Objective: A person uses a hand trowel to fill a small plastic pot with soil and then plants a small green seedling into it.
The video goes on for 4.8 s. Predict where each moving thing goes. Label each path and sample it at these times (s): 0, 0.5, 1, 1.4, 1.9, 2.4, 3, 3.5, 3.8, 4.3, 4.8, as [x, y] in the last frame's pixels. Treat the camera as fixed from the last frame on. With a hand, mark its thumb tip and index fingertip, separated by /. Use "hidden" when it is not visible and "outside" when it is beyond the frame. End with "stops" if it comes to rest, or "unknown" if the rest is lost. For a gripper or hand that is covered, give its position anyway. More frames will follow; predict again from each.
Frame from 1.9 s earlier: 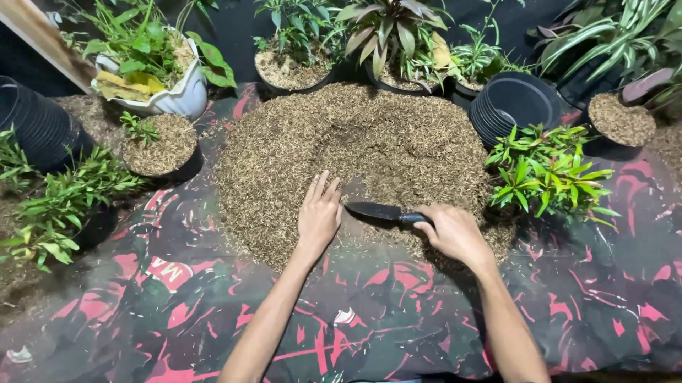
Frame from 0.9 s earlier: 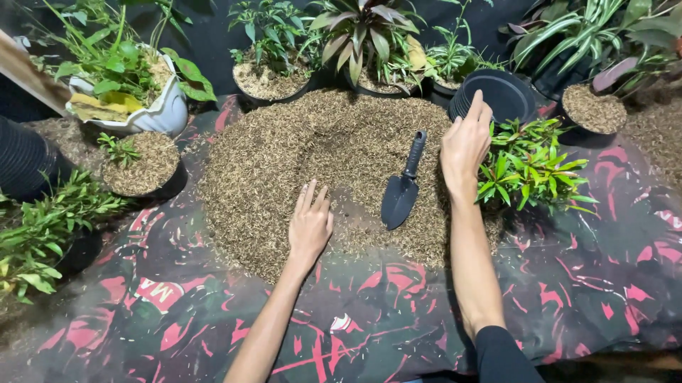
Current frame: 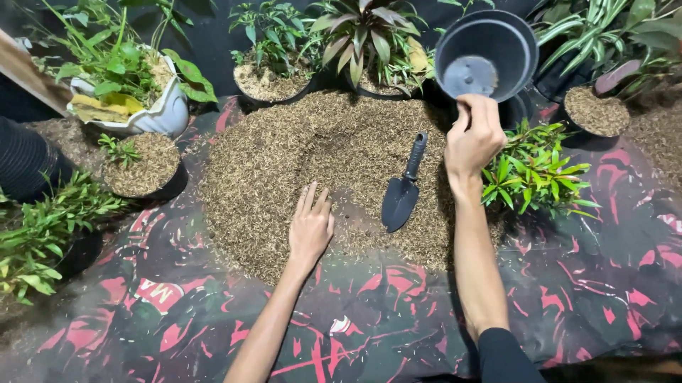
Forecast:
black hand trowel: [407, 184] [407, 184] [407, 184] [403, 188] [408, 211] [393, 216] [386, 202] [390, 171] [393, 166] [371, 177] [377, 174]
small black plastic pot: [485, 57] [351, 182] [345, 192] [346, 192] [349, 187] [330, 174] [329, 179] [352, 209] [352, 199] stops
left hand: [328, 213]/[330, 202] [321, 214]/[297, 177] [345, 224]/[306, 175] [344, 225]/[298, 176] [365, 225]/[333, 158] [348, 211]/[298, 149] [347, 220]/[299, 154] [360, 251]/[329, 177] [364, 233]/[325, 167] [357, 233]/[321, 165] [357, 233]/[320, 166]
right hand: [462, 101]/[457, 101] [384, 204]/[378, 205] [374, 212]/[370, 206] [422, 181]/[403, 170] [426, 219]/[425, 211] [410, 227]/[406, 215] [404, 208]/[402, 199] [403, 175]/[399, 167] [409, 173]/[402, 162] [382, 174]/[386, 161] [392, 165]/[394, 157]

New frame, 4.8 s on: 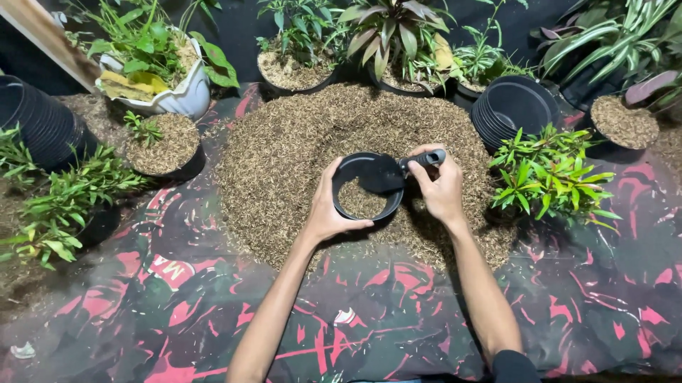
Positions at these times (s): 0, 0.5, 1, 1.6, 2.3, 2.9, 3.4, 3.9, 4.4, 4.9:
black hand trowel: [397, 169] [399, 172] [399, 177] [429, 152] [436, 155] [412, 147] [412, 148] [398, 175] [404, 181] [390, 187]
left hand: [371, 226]/[340, 157] [376, 225]/[344, 161] [378, 226]/[348, 162] [375, 231]/[356, 154] [377, 231]/[356, 153] [378, 230]/[355, 154] [377, 229]/[350, 153] [380, 229]/[343, 152] stops
right hand: [412, 162]/[414, 154] [411, 165]/[415, 158] [406, 170]/[413, 164] [451, 151]/[455, 148] [451, 170]/[451, 160] [426, 158]/[417, 149] [429, 156]/[424, 148] [412, 178]/[411, 158] [414, 182]/[424, 176] [396, 189]/[405, 179]

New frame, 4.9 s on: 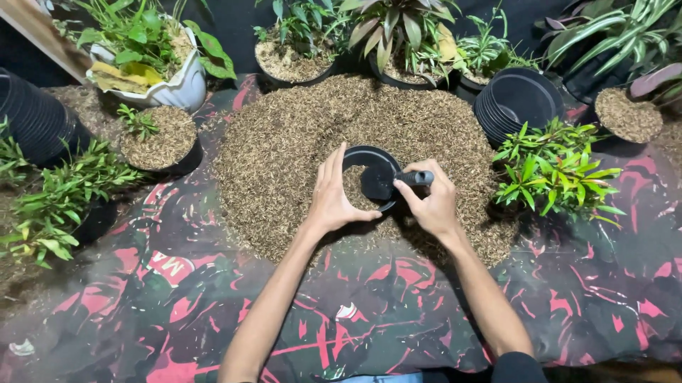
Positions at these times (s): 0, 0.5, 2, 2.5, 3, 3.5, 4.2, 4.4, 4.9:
black hand trowel: [392, 181] [382, 105] [421, 136] [420, 139] [402, 138] [411, 139] [394, 167] stops
left hand: [379, 220]/[343, 141] [378, 222]/[351, 150] [380, 217]/[359, 158] [382, 217]/[360, 160] [382, 216]/[356, 165] [381, 217]/[353, 160] [380, 217]/[347, 152] stops
right hand: [398, 182]/[407, 173] [402, 105]/[411, 104] [433, 137]/[447, 129] [433, 148]/[434, 139] [411, 146]/[413, 138] [424, 150]/[426, 139] [403, 167]/[414, 136] [393, 172]/[397, 158] [396, 169]/[401, 159]

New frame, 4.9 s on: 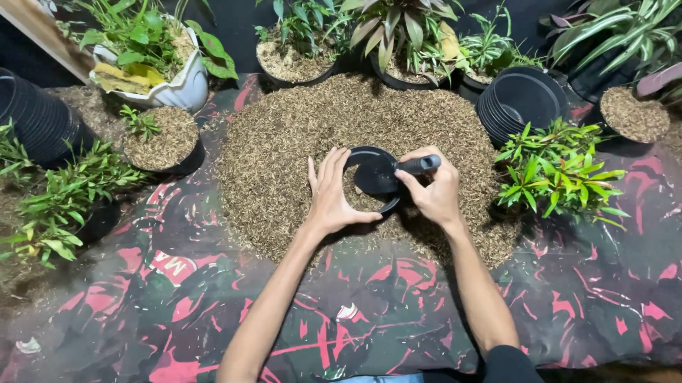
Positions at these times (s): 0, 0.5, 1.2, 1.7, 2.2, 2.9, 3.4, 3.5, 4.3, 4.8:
black hand trowel: [392, 171] [413, 166] [396, 172] [398, 174] [399, 181] [403, 134] [471, 123] [451, 122] [421, 136] [400, 136]
left hand: [382, 220]/[351, 153] [381, 220]/[359, 162] [381, 219]/[356, 164] [374, 226]/[353, 157] [366, 223]/[354, 206] [318, 164]/[320, 158] [383, 222]/[356, 154] [387, 225]/[359, 153] [385, 221]/[354, 150] [384, 220]/[348, 149]
right hand: [397, 171]/[402, 161] [422, 164]/[426, 152] [403, 167]/[408, 153] [408, 166]/[412, 152] [409, 168]/[413, 155] [417, 135]/[432, 126] [480, 116]/[492, 116] [457, 118]/[472, 115] [429, 146]/[433, 135] [408, 144]/[411, 135]

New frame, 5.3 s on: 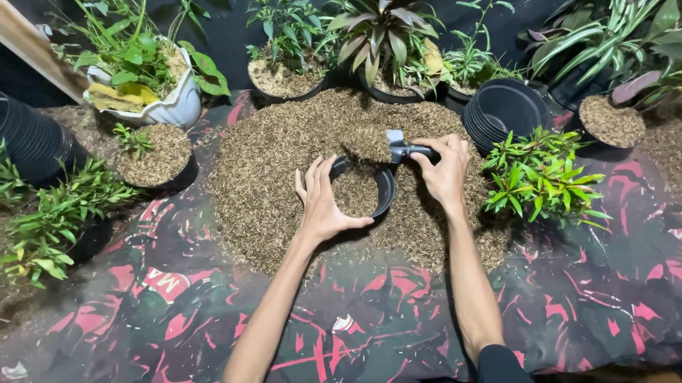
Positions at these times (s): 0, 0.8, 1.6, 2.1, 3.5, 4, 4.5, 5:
black hand trowel: [401, 149] [400, 178] [386, 172] [407, 177] [355, 141] [369, 136] [418, 136] [407, 155]
left hand: [373, 225]/[336, 156] [373, 224]/[345, 162] [371, 224]/[345, 161] [371, 225]/[344, 160] [372, 223]/[346, 178] stops
right hand: [413, 158]/[415, 144] [407, 161]/[414, 161] [394, 166]/[404, 161] [414, 158]/[424, 157] [368, 147]/[375, 143] [384, 136]/[390, 134] [437, 129]/[447, 131] [422, 165]/[422, 157]

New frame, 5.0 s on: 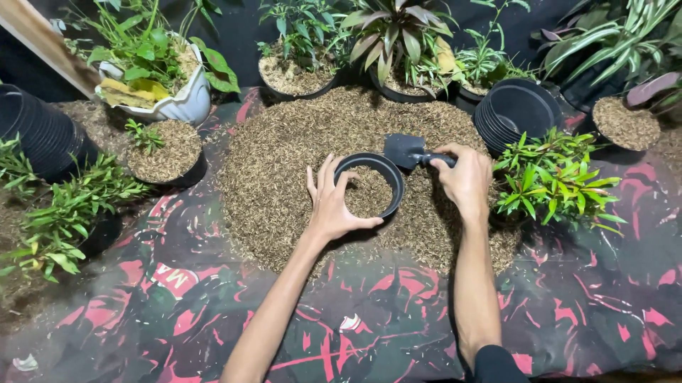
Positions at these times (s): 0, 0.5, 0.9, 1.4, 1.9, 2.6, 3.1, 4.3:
black hand trowel: [418, 155] [419, 147] [413, 143] [393, 145] [402, 144] [397, 169] [413, 175] [431, 166]
left hand: [381, 225]/[358, 182] [382, 225]/[358, 185] [382, 224]/[358, 185] [384, 225]/[357, 179] [383, 226]/[357, 171] [383, 227]/[351, 156] [385, 227]/[362, 166] [383, 228]/[363, 171]
right hand: [433, 166]/[434, 158] [438, 159]/[434, 152] [427, 153]/[426, 143] [402, 155]/[401, 146] [409, 154]/[410, 144] [414, 179]/[416, 162] [426, 168]/[431, 171] [445, 165]/[448, 167]

